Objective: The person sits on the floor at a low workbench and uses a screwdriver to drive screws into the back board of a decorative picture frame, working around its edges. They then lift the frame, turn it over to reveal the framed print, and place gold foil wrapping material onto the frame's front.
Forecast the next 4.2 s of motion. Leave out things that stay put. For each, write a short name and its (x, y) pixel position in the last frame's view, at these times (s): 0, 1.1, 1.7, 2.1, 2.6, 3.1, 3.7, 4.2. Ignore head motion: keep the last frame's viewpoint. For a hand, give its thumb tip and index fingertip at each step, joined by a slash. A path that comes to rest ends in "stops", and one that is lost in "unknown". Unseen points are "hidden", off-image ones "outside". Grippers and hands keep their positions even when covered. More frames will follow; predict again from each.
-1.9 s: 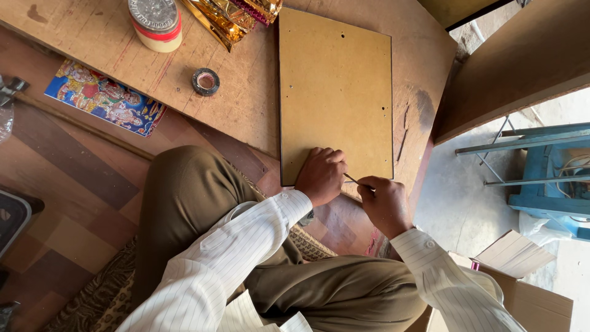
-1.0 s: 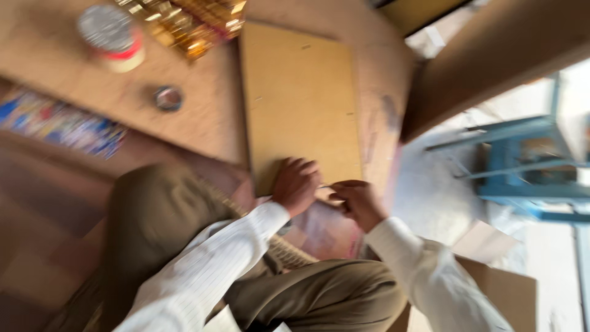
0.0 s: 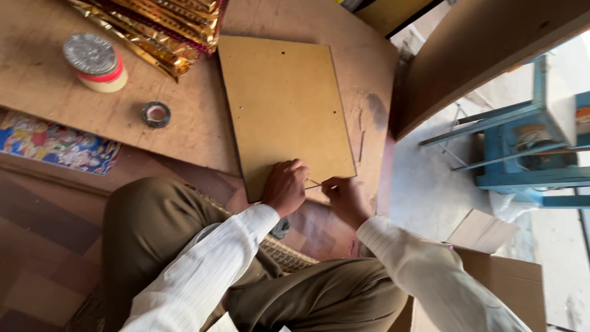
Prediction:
black-handled screwdriver: (323, 185) (327, 168) (331, 168) (329, 166) (335, 165) (332, 163) (329, 161) (334, 165)
left hand: (300, 180)/(306, 178) (307, 168)/(312, 166) (308, 167)/(314, 164) stops
right hand: (324, 188)/(324, 184) (329, 172)/(330, 165) (331, 168)/(334, 168) (337, 174)/(336, 172) (335, 171)/(336, 164) (334, 169)/(336, 167) (336, 165)/(335, 166) (334, 161)/(336, 165)

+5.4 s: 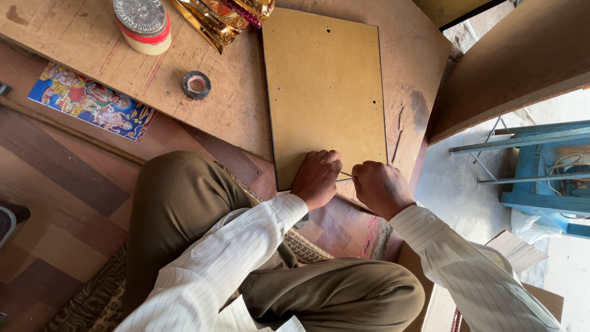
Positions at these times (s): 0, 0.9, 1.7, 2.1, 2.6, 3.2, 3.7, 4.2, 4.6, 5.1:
picture frame with tan back board: (325, 98) (325, 98) (325, 98) (325, 98) (313, 97) (346, 115) stops
black-handled screwdriver: (352, 176) (355, 179) (354, 177) (347, 181) (357, 184) (403, 190) (388, 198) (386, 196) (386, 194) (379, 198)
left hand: (329, 175)/(337, 172) (330, 177)/(338, 175) (332, 178)/(338, 176) (326, 174)/(337, 171) (272, 142)/(250, 125) (303, 207)/(302, 204) (292, 212)/(292, 214) (290, 212)/(290, 213) (295, 210)/(291, 209) (286, 213)/(286, 213)
right hand: (357, 178)/(359, 180) (358, 178)/(358, 179) (358, 180)/(355, 179) (347, 193)/(350, 183) (344, 178)/(348, 173) (396, 186)/(401, 183) (391, 190)/(393, 188) (388, 187)/(389, 187) (387, 187)/(388, 186) (381, 188)/(381, 188)

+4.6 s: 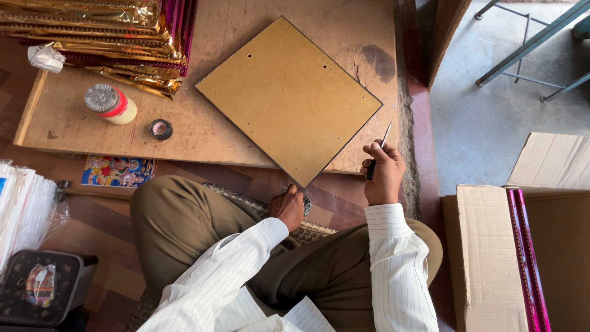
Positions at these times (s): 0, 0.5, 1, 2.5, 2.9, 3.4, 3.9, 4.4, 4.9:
picture frame with tan back board: (289, 98) (289, 98) (289, 98) (289, 98) (294, 101) (287, 95) (105, 157) (123, 177) (83, 187)
black-handled screwdriver: (378, 152) (373, 159) (369, 155) (319, 207) (342, 191) (328, 204) (313, 282) (310, 290) (290, 287)
left hand: (302, 200)/(299, 201) (297, 206)/(298, 206) (299, 202)/(301, 199) (294, 201)/(296, 200) (268, 90)/(254, 74) (234, 51)/(229, 55) outside outside outside
right hand: (375, 145)/(376, 144) (371, 149)/(372, 149) (367, 145)/(367, 146) (303, 209)/(300, 205) (333, 180)/(330, 180) (321, 195)/(318, 197) (295, 295)/(288, 294) (293, 300)/(286, 297) (282, 291)/(275, 292)

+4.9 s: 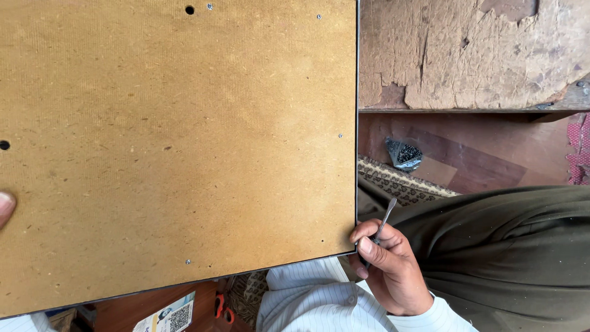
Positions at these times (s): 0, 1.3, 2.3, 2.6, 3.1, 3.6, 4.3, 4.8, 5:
picture frame with tan back board: (161, 129) (240, 134) (360, 37) (351, 33) (341, 35) stops
black-handled screwdriver: (374, 240) (425, 230) (489, 119) (497, 130) (483, 116) (482, 115) (489, 121) (479, 123) (478, 121)
left hand: (41, 209)/(60, 179) (114, 181)/(119, 151) (285, 66)/(280, 67) (278, 61)/(269, 52) (387, 115)/(385, 106) (385, 124)/(386, 112) (419, 107)/(412, 107) stops
right hand: (364, 242)/(358, 241) (423, 219)/(416, 218) (468, 112)/(466, 114) (482, 113)/(484, 113) (469, 109)/(472, 103) (464, 111)/(469, 102) (458, 117)/(473, 110) (452, 118)/(465, 111) (451, 118)/(464, 110)

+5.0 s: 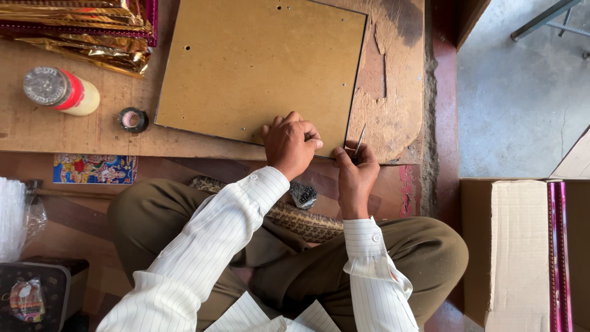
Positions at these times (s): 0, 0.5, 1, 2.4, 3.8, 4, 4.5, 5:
black-handled screwdriver: (356, 151) (378, 164) (366, 145) (343, 142) (349, 135) (346, 133) (344, 129) (348, 134)
left hand: (319, 143)/(315, 143) (318, 141)/(317, 142) (320, 141)/(318, 143) (322, 142)/(320, 146) (333, 140)/(339, 139) (332, 139)/(336, 137) stops
right hand: (340, 148)/(346, 142) (375, 168)/(379, 154) (365, 151)/(374, 130) (347, 146)/(358, 126) (342, 137)/(358, 121) (347, 137)/(353, 113) (343, 133)/(354, 109) (348, 135)/(355, 121)

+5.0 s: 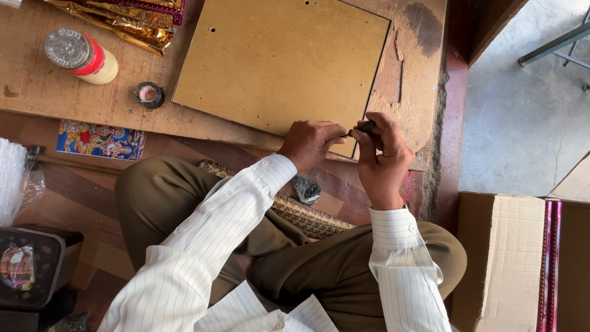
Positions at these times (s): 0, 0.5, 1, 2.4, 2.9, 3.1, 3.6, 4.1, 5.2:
right hand: (359, 130)/(368, 117) (357, 130)/(365, 116) (355, 127)/(362, 119) (361, 123)/(361, 105) (359, 126)/(360, 112) (356, 126)/(366, 121) (358, 127)/(358, 120) (355, 126)/(364, 107) (359, 125)/(366, 105)

